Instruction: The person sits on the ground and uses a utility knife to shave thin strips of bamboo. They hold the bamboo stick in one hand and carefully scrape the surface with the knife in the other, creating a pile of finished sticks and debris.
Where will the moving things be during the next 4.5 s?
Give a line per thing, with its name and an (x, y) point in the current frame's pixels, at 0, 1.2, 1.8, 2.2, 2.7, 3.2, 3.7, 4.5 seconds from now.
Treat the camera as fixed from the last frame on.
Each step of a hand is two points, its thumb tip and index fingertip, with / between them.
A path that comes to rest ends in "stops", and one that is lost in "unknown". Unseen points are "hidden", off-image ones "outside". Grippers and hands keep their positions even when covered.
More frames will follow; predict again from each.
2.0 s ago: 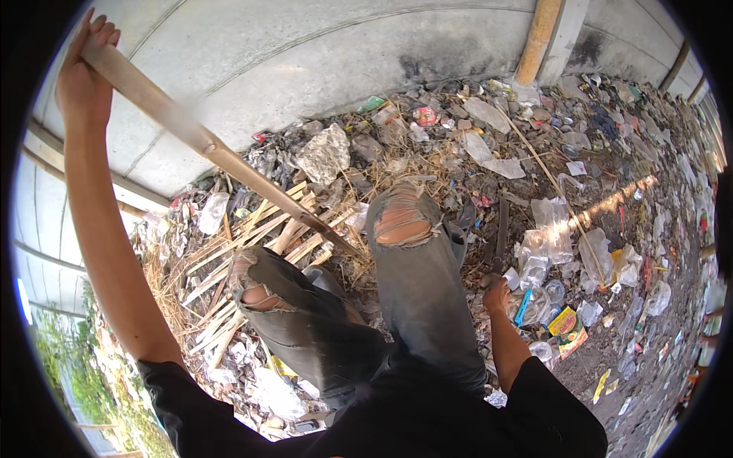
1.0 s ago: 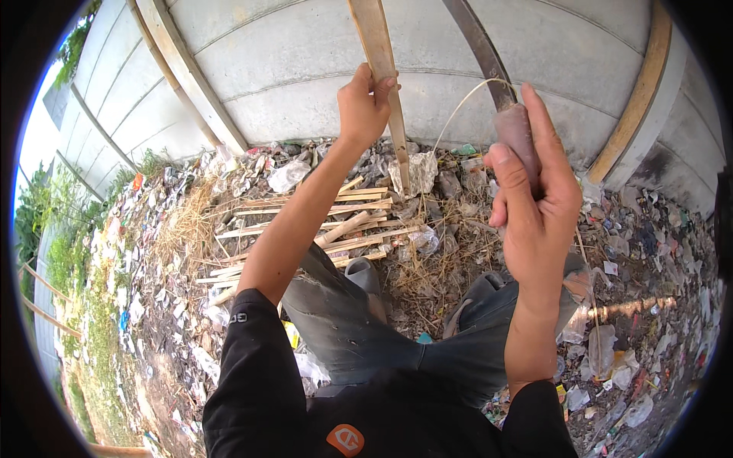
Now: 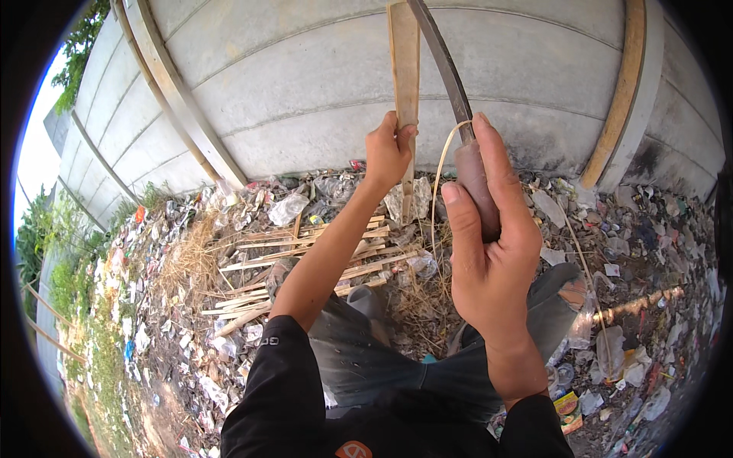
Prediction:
machete with brown handle: (462, 114) (447, 108) stops
thin bamboo sliver: (440, 166) (414, 151) (416, 154) (423, 158) (415, 149) stops
right hand: (460, 187)/(483, 121) (442, 186)/(462, 123) (441, 193)/(461, 128) (444, 193)/(465, 127) (433, 196)/(454, 129) stops

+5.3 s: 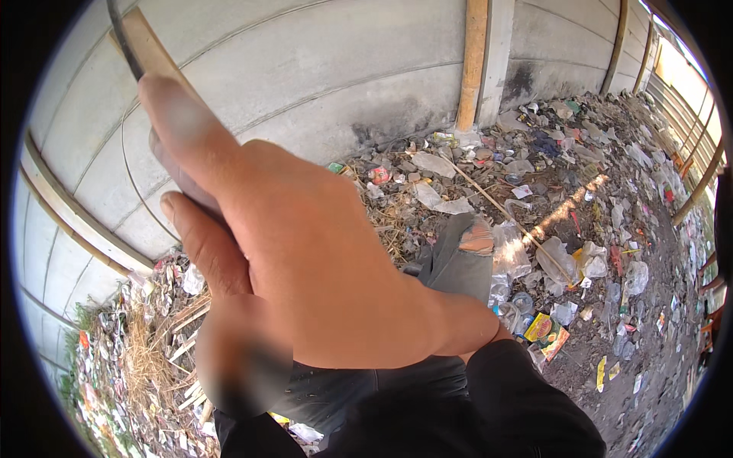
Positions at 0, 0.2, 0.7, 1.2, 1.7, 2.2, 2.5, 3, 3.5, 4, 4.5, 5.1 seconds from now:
wide bamboo slat: (155, 57) (247, 131) (254, 122) (283, 139) (254, 86) (220, 125) (210, 124) (259, 122) (228, 120) (222, 171) (249, 162) (253, 166)
machete with brown handle: (135, 66) (206, 118) (201, 99) (249, 84) outside (249, 91) (237, 95) (230, 109) (254, 27) (251, 164) (260, 163) (301, 198)
narrow bamboo strip: hidden hidden hidden hidden hidden hidden hidden hidden hidden hidden (228, 96) (235, 121)
thin bamboo sliver: (128, 172) (202, 163) (207, 160) (258, 121) outside (258, 101) (246, 108) (253, 137) (300, 154) (360, 193) hidden hidden
left hand: (245, 160)/(240, 157) (270, 172)/(263, 169) (279, 162)/(274, 171) (296, 211)/(280, 201) (261, 110)/(254, 124) (288, 217)/(263, 204) (297, 194)/(271, 179) (305, 171)/(295, 174) (252, 151)/(244, 159) (295, 232)/(277, 221) (293, 200)/(287, 207) (242, 199)/(235, 188)
right hand: (191, 208)/(193, 96) (234, 168)/(226, 106) (239, 151)/(225, 83) (290, 162)/(288, 116) (296, 57)/outside (283, 139)/(282, 106) (268, 142)/(269, 105) (277, 150)/(274, 106) (272, 86)/(289, 60) (290, 196)/(303, 191) (301, 191)/(309, 217) (314, 217)/(329, 221)

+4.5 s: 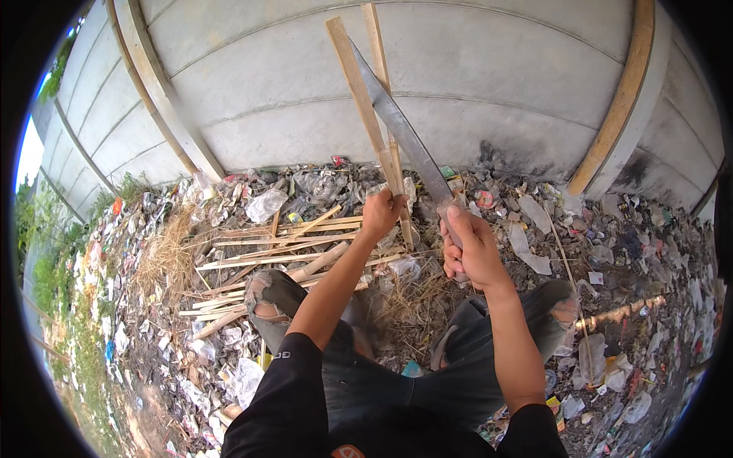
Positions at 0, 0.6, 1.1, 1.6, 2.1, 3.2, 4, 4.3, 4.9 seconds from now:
wide bamboo slat: (376, 137) (390, 147) (396, 144) (394, 145) (400, 148) (389, 145) (388, 152) (386, 155) (366, 160)
machete with brown handle: (417, 155) (425, 202) (418, 207) (417, 199) (417, 237) (402, 180) (417, 252) (414, 257) (416, 279)
narrow bamboo strip: (379, 63) (390, 93) (403, 125) (414, 129) (408, 139) (385, 133) (439, 157) (422, 159) (410, 155)
left hand: (405, 195)/(395, 198) (359, 172)/(354, 157) (393, 52)/(382, 45) (385, 43)/(379, 40) (384, 40)/(383, 41) (366, 38)/(366, 51) (364, 36)/(363, 39) (358, 37)/(356, 42) (317, 45)/(314, 47)
right hand: (451, 205)/(442, 231) (433, 228)/(440, 235) (421, 228)/(429, 238) (432, 215)/(428, 240) (412, 244)/(418, 254) (411, 206)/(419, 224) (426, 259)/(420, 274) (411, 264)/(413, 280) (417, 294)/(413, 314)

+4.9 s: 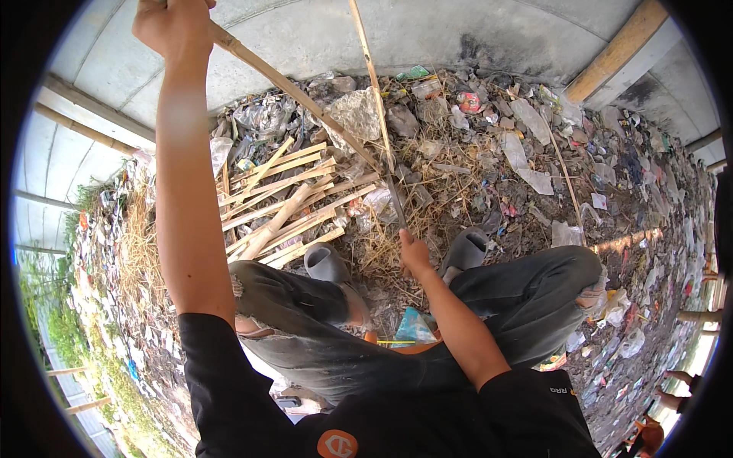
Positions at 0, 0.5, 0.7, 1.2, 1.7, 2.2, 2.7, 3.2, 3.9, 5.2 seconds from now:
wide bamboo slat: (298, 95) (170, 174) (168, 194) (199, 219) (196, 274) (176, 272) (261, 261) (436, 286) (392, 273) (353, 132)
machete with brown handle: (399, 208) (395, 189) (397, 194) (390, 211) stops
blue utility knife: hidden hidden hidden hidden hidden hidden hidden (564, 379) hidden (472, 97)
narrow bamboo strip: (373, 80) (373, 80) (373, 80) (373, 80) (285, 81) hidden hidden hidden hidden hidden
right hand: (403, 229)/(402, 252) (399, 215)/(409, 232) (397, 214)/(412, 224) (387, 158)/(408, 141) (344, 127)/(341, 123) (344, 131)/(346, 133) (403, 137)/(394, 141) (420, 295)/(411, 260) (519, 302)/(532, 301) (361, 121)/(383, 99)

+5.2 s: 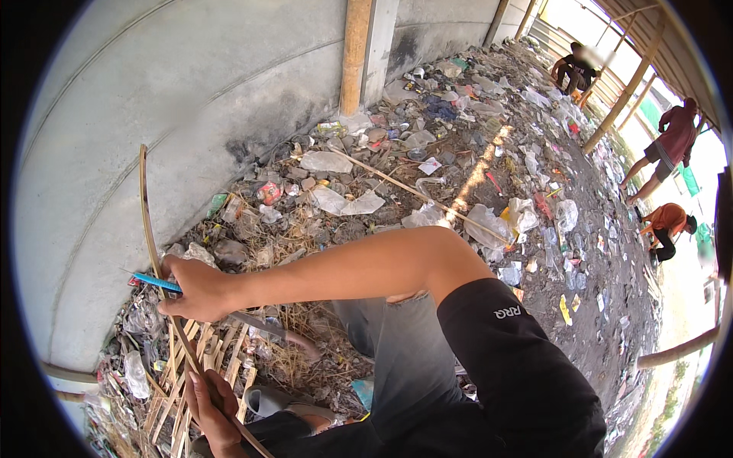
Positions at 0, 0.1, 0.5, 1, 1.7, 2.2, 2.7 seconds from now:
wide bamboo slat: (172, 315) (180, 313) (172, 314) (181, 315) (222, 322) (206, 369) (202, 334)
blue utility knife: (157, 283) (170, 292) (191, 327) (201, 331) (231, 190) (270, 114) (220, 326)
left hand: (189, 369)/(191, 347) (201, 366)/(214, 374) (189, 367)/(200, 360) (197, 368)/(199, 354) (226, 378)/(233, 364) (215, 411)/(231, 394) (209, 347)/(220, 346)
right hand: (163, 310)/(169, 280) (174, 315)/(182, 292) (205, 344)/(225, 330) (216, 345)/(240, 328) (236, 198)/(257, 198) (266, 130)/(284, 147) (220, 331)/(247, 312)

